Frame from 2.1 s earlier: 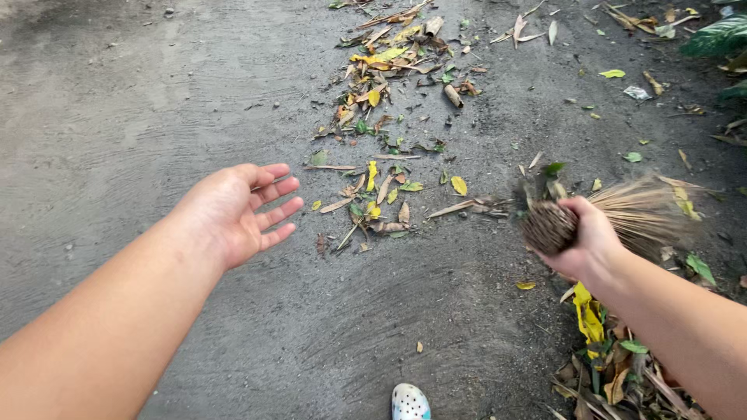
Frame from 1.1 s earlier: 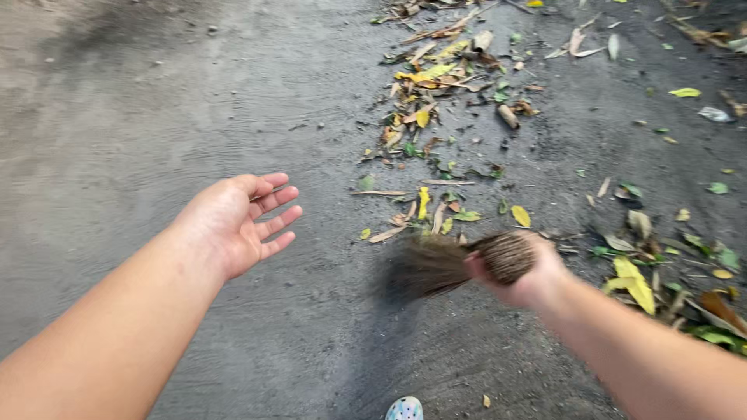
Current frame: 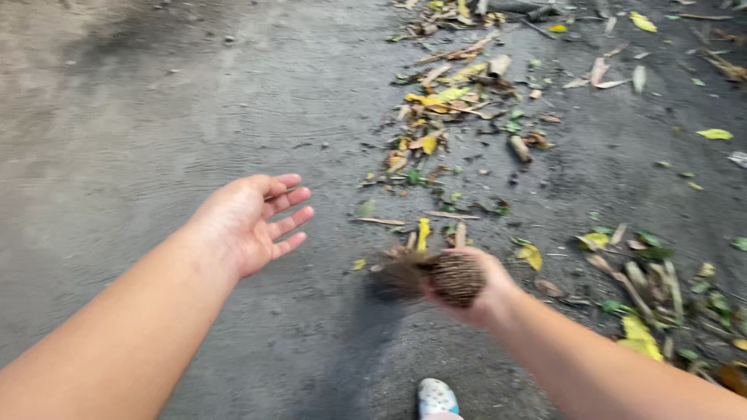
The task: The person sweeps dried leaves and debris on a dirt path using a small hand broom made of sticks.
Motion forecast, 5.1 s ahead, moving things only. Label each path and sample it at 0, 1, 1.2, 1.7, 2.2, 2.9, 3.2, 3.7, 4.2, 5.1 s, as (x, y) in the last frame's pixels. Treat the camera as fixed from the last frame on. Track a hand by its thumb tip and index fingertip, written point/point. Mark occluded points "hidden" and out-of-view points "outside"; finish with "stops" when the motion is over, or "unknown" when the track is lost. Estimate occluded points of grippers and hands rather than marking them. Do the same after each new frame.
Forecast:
stick hand broom: (432, 276) (352, 218) (360, 227) (472, 184) (354, 164) (598, 139) (497, 111) (380, 141) (459, 93) (498, 99)
left hand: (283, 188)/(299, 181) (242, 133)/(260, 127) (217, 121)/(235, 119) (232, 100)/(250, 98) (262, 76)/(277, 77) (365, 30)/(376, 34) (341, 26)/(351, 28) (267, 21)/(279, 24) (267, 14)/(279, 16) outside
right hand: (454, 252)/(440, 257) (365, 193)/(352, 206) (378, 203)/(363, 219) (464, 162)/(457, 165) (370, 143)/(348, 158) (596, 122)/(583, 128) (511, 92)/(490, 96) (402, 123)/(390, 130) (445, 75)/(441, 82) (532, 83)/(512, 90)

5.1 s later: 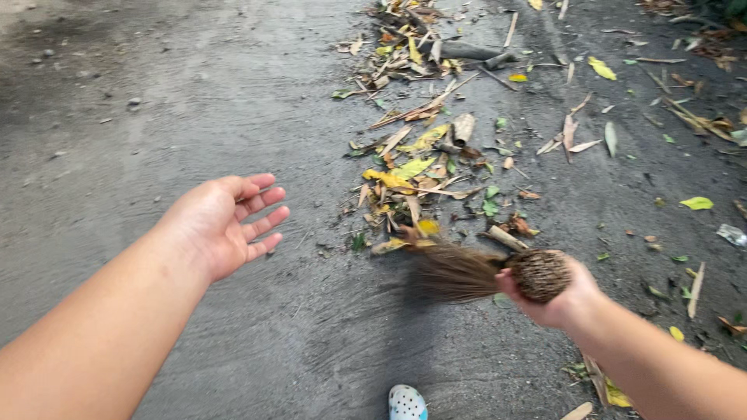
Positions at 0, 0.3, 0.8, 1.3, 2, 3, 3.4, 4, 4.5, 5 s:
stick hand broom: (496, 273) (551, 240) (319, 218) (436, 225) (334, 175) (536, 136) (380, 112) (477, 126) (398, 85) (408, 100)
broad yellow-green leaf: (412, 169) (412, 169) (412, 169) (412, 169) (412, 169) (412, 169) (412, 169) (461, 155) (551, 146) (551, 146)
curled orange-yellow leaf: (386, 180) (386, 180) (386, 180) (386, 180) (386, 180) (386, 180) (425, 173) (488, 163) (603, 177) (603, 177)
left hand: (255, 188)/(273, 181) (285, 158)/(301, 152) (217, 141)/(237, 135) (214, 112)/(230, 109) (217, 85)/(237, 85) (334, 28)/(346, 30) (301, 21)/(312, 22) (297, 3)/(311, 7) outside outside
right hand: (541, 259)/(515, 263) (547, 217)/(536, 216) (342, 190)/(318, 204) (477, 208)/(449, 214) (345, 153)/(331, 165) (522, 115)/(513, 122) (389, 92)/(376, 106) (497, 110)/(477, 121) (406, 62)/(393, 83) (421, 84)/(414, 96)

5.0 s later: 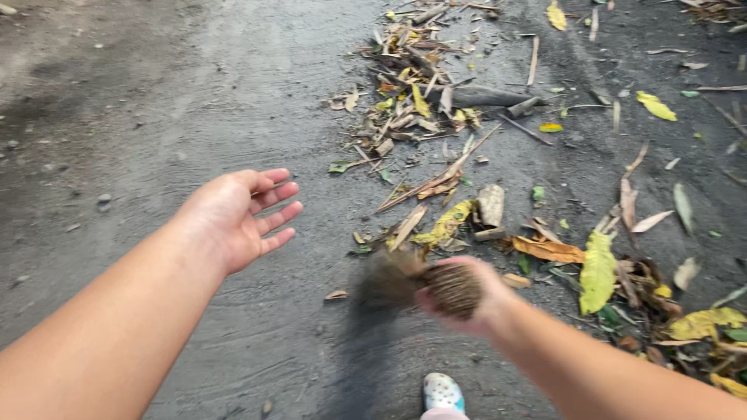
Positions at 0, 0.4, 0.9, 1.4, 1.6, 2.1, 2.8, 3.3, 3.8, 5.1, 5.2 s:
stick hand broom: (426, 285) (611, 233) (400, 241) (443, 226) (507, 207) (385, 191) (580, 162) (447, 116) (467, 137) (458, 81) (483, 71)
thick hollow bamboo piece: (490, 207) (528, 190) (515, 183) (515, 183) (515, 183) (515, 183) (571, 173) (591, 168) stops
long spotted yellow leaf: (449, 222) (504, 212) (490, 194) (490, 194) (490, 194) (490, 194) (490, 194) (490, 194) (490, 194) hidden hidden
left hand: (270, 183)/(287, 177) (337, 156)/(350, 149) (270, 152)/(287, 148) (236, 133)/(252, 128) (243, 124)/(261, 119) (263, 103)/(281, 100) (352, 50)/(365, 49) (341, 30)/(352, 29) (307, 14)/(318, 16) outside outside
right hand: (444, 262)/(434, 274) (604, 217)/(591, 224) (411, 212)/(397, 234) (465, 205)/(454, 218) (504, 186)/(500, 196) (396, 166)/(385, 184) (593, 140)/(579, 148) (462, 94)/(441, 106) (500, 116)/(482, 125) (482, 59)/(468, 70) (505, 48)/(493, 57)

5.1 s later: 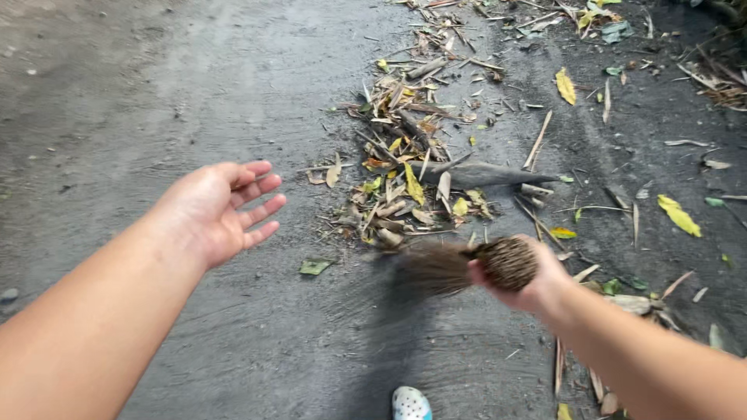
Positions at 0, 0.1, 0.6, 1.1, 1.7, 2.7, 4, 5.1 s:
stick hand broom: (476, 264) (511, 251) (437, 212) (325, 240) (432, 177) (481, 159) (433, 121) (326, 102)
thick dark gray branch: (482, 175) (482, 175) (482, 175) (482, 175) (482, 175) (500, 163) (491, 118) (434, 74)
left hand: (251, 175)/(269, 169) (268, 164)/(286, 159) (241, 152)/(257, 145) (161, 129)/(181, 125) (173, 113)/(193, 111) (250, 53)/(264, 55) (218, 17)/(232, 19) (212, 1)/(225, 4)
right hand: (512, 243)/(490, 249) (544, 230)/(526, 233) (445, 187)/(425, 195) (342, 219)/(335, 230) (432, 155)/(428, 157) (511, 149)/(493, 148) (453, 104)/(439, 110) (335, 84)/(325, 92)

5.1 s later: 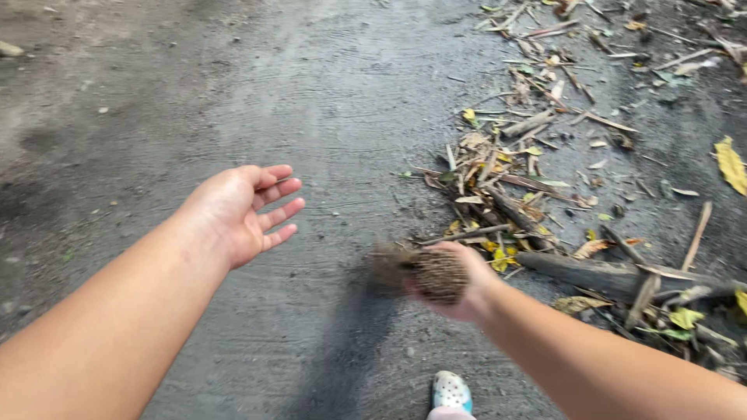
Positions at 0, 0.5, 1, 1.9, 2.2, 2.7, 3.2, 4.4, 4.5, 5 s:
stick hand broom: (420, 273) (646, 219) (474, 179) (581, 150) (462, 129) (529, 143) (640, 92) (616, 86) (613, 83) (627, 164)
thick dark gray branch: (613, 279) outside hidden hidden hidden hidden hidden hidden hidden hidden
left hand: (273, 179)/(291, 172) (371, 115)/(384, 113) (352, 93)/(365, 91) (330, 50)/(343, 50) (345, 37)/(358, 36) (385, 11)/(396, 12) outside outside outside outside
right hand: (435, 248)/(419, 256) (659, 198)/(641, 202) (503, 157)/(469, 165) (565, 127)/(558, 131) (484, 108)/(457, 117) (561, 126)/(543, 132) (634, 69)/(624, 78) (618, 68)/(603, 74) (628, 66)/(606, 69) (678, 148)/(643, 162)

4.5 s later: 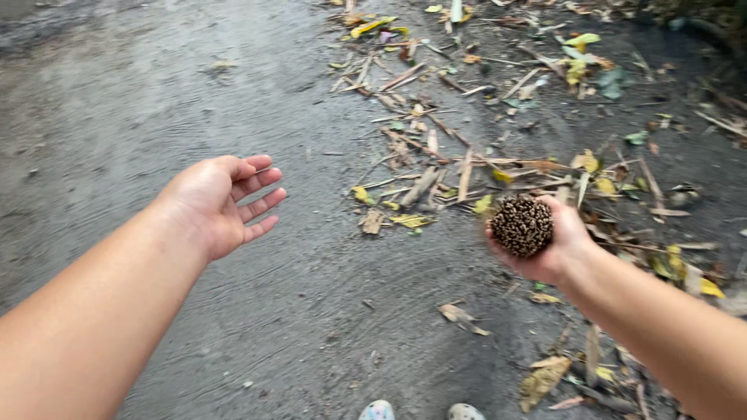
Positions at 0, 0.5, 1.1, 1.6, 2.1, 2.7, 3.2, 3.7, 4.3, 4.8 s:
stick hand broom: (521, 224) (568, 310) (637, 223) (393, 227) (489, 177) (371, 154) (559, 117) (476, 75) (424, 116) (447, 61)
left hand: (252, 171)/(269, 163) (397, 171)/(410, 163) (383, 149)/(394, 143) (262, 118)/(277, 111) (248, 95)/(263, 91) (268, 75)/(280, 72) (352, 34)/(360, 32) (331, 16)/(339, 14) (254, 19)/(264, 19) (268, 9)/(277, 8)
right hand: (530, 205)/(506, 206) (612, 286)/(582, 301) (624, 196)/(603, 194) (402, 199)/(397, 213) (489, 154)/(485, 162) (381, 131)/(370, 144) (579, 94)/(564, 108) (479, 51)/(461, 65) (445, 92)/(431, 104) (449, 38)/(442, 54)

